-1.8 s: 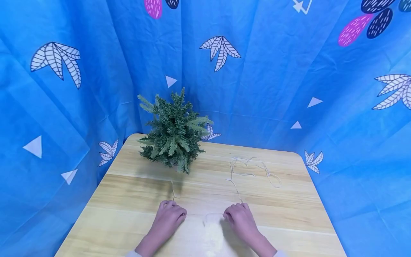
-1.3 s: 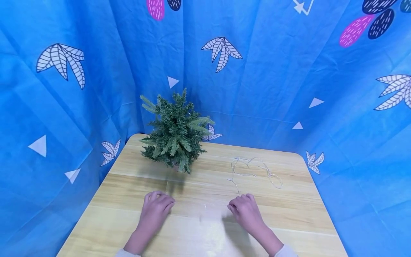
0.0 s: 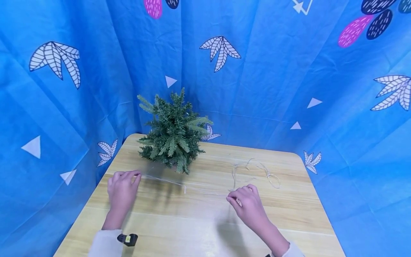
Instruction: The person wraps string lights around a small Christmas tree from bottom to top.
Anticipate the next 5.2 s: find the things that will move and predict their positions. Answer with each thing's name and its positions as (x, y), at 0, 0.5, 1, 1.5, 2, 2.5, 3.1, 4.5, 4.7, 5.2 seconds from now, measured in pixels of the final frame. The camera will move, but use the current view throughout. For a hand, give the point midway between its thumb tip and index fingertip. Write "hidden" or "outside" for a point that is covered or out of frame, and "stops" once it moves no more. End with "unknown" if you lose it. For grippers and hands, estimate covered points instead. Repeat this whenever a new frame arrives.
white string lights: (232, 181) (221, 190) (212, 191) (207, 189) (207, 188) (213, 178) (219, 174) (228, 173) stops
left hand: (137, 175) (132, 168) (129, 160) (128, 153) (130, 149) (137, 149) (142, 151) (147, 153) (146, 155) (157, 160)
right hand: (225, 199) (226, 196) (220, 198) (215, 197) (215, 194) (230, 184) (239, 178) (245, 177) (246, 175) (247, 173)

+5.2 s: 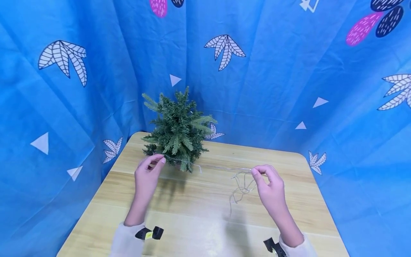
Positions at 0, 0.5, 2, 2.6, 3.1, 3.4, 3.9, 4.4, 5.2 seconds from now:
white string lights: (231, 170) (232, 170) (240, 166) (248, 156) (248, 147) (251, 145) (252, 143) (256, 139) (258, 133)
left hand: (161, 158) (202, 166) (231, 158) (227, 146) (224, 143) (223, 143) (222, 143) (218, 141) (220, 139)
right hand: (250, 172) (246, 173) (243, 175) (262, 169) (277, 153) (281, 149) (290, 144) (304, 137) (326, 122)

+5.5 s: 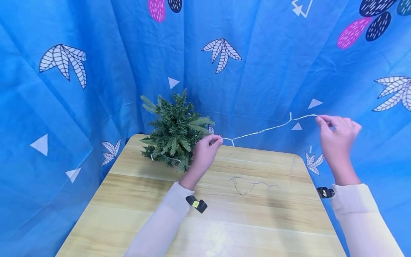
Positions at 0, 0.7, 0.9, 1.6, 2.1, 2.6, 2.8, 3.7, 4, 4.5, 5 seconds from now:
white string lights: (256, 133) (246, 130) (245, 130) (234, 132) (241, 122) (245, 105) (243, 105) (229, 117) (222, 120) (216, 121) (209, 123)
left hand: (221, 139) (228, 134) (238, 120) (251, 103) (246, 100) (233, 89) (232, 87) (208, 75) (200, 72) (193, 71) (181, 73)
right hand: (317, 115) (283, 94) (272, 98) (257, 102) (251, 108) (248, 117) (246, 119) (237, 146) (232, 153) (227, 157) (223, 161)

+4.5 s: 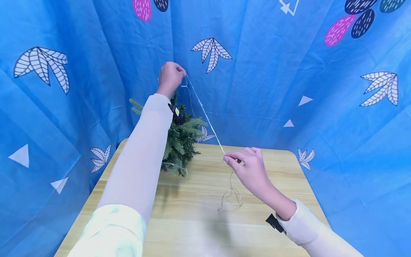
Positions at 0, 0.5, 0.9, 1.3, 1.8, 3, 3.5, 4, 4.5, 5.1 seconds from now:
white string lights: (209, 122) (202, 124) (197, 127) (195, 126) (194, 126) (194, 153) (197, 152) (200, 151) (203, 155) (199, 154)
left hand: (183, 72) (171, 74) (163, 75) (156, 78) (154, 80) (152, 90) (162, 88) (188, 125) (201, 156) (192, 154)
right hand: (221, 159) (217, 163) (214, 163) (216, 162) (216, 158) (211, 161) (213, 159) (215, 156) (212, 160) (208, 163)

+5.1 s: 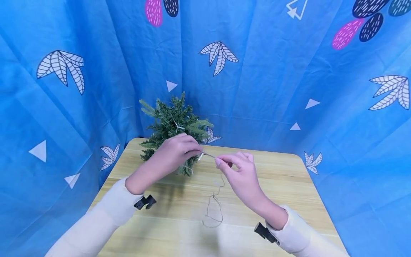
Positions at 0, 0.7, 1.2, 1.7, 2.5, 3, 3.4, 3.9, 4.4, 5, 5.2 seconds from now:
white string lights: (205, 153) (193, 135) (192, 126) (193, 121) (188, 129) (186, 130) (183, 132) (177, 142) (176, 143) (179, 148) (181, 152)
left hand: (198, 153) (174, 106) (168, 83) (163, 68) (148, 59) (141, 54) (134, 59) (123, 78) (114, 82) (117, 104) (120, 112)
right hand: (213, 162) (209, 172) (210, 173) (214, 171) (211, 181) (210, 183) (210, 185) (209, 187) (216, 186) (231, 189) (232, 191)

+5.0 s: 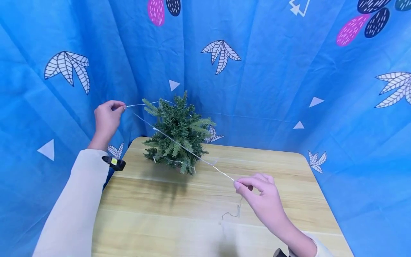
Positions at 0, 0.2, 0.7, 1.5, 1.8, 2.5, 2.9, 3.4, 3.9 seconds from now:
white string lights: (181, 146) (182, 150) (187, 158) (195, 159) (199, 162) (204, 163) (207, 167) (231, 162) (227, 152)
left hand: (120, 103) (124, 112) (130, 122) (143, 138) (148, 142) (158, 146) (194, 145) (246, 146) (243, 139)
right hand: (232, 187) (233, 189) (244, 185) (274, 174) (292, 170) (304, 164) (289, 160) (260, 153) (248, 153)

